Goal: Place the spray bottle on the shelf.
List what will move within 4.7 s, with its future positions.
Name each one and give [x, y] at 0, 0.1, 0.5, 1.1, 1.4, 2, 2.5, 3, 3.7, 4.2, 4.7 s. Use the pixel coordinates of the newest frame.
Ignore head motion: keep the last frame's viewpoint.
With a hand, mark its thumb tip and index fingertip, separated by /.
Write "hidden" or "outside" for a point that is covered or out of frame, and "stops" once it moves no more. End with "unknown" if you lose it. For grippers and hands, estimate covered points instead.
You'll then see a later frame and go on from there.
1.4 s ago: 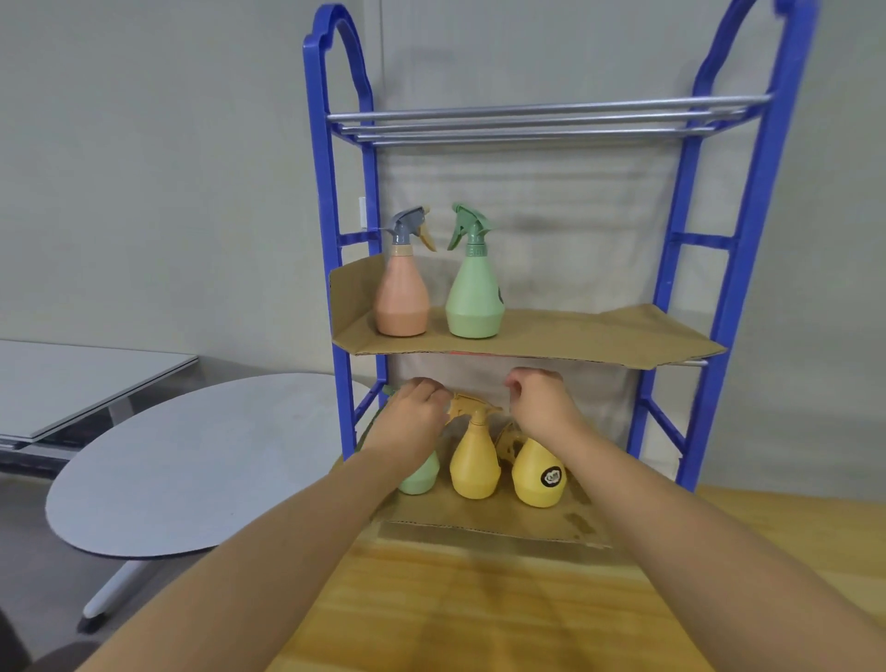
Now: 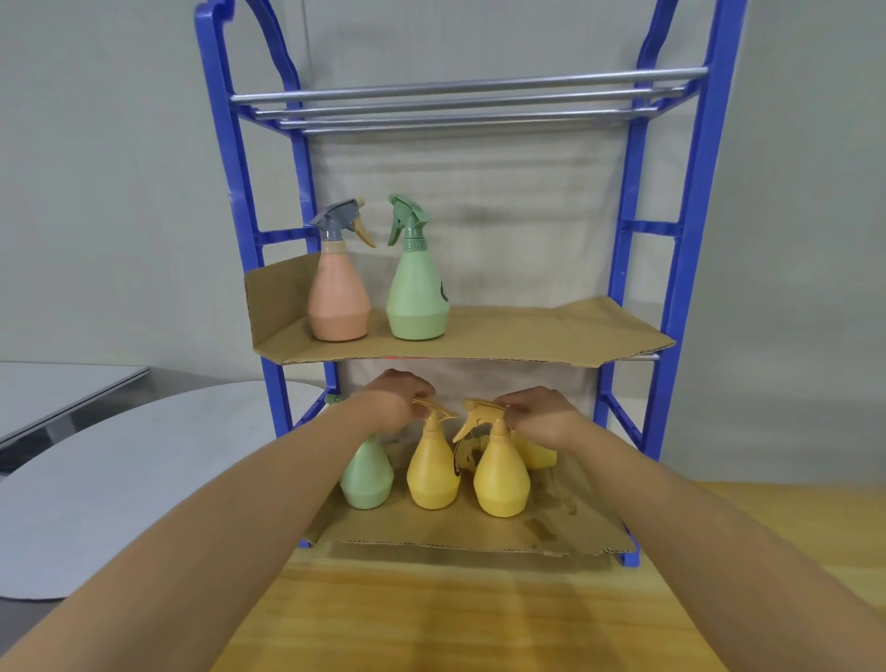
pink spray bottle: [338, 288] [338, 288] [338, 288] [338, 288] [338, 288] [338, 288] [338, 288] [347, 289] [369, 296] [380, 295] [378, 293]
green spray bottle: [417, 285] [417, 285] [417, 285] [417, 285] [417, 285] [417, 285] [417, 285] [417, 285] [456, 284] [458, 284] [446, 283]
yellow spray bottle: [532, 449] [532, 449] [525, 442] [551, 449] [566, 472] [571, 475] [565, 488] [567, 463] stops
left hand: [428, 406]/[433, 390] [439, 398]/[441, 380] [494, 412]/[495, 406] [480, 412]/[477, 422] [491, 411]/[500, 406] [489, 419]/[497, 388] [442, 415]/[447, 402] [334, 276]/[324, 273] [380, 301]/[337, 285] [392, 309]/[355, 292] [391, 310]/[347, 287]
right hand: [510, 406]/[495, 407] [532, 398]/[517, 396] [519, 451]/[515, 417] [536, 465]/[573, 441] [545, 488]/[581, 458] [546, 492]/[610, 446] [549, 450]/[555, 466] [400, 286]/[436, 269] [437, 300]/[458, 257] [442, 310]/[462, 266] [434, 308]/[450, 263]

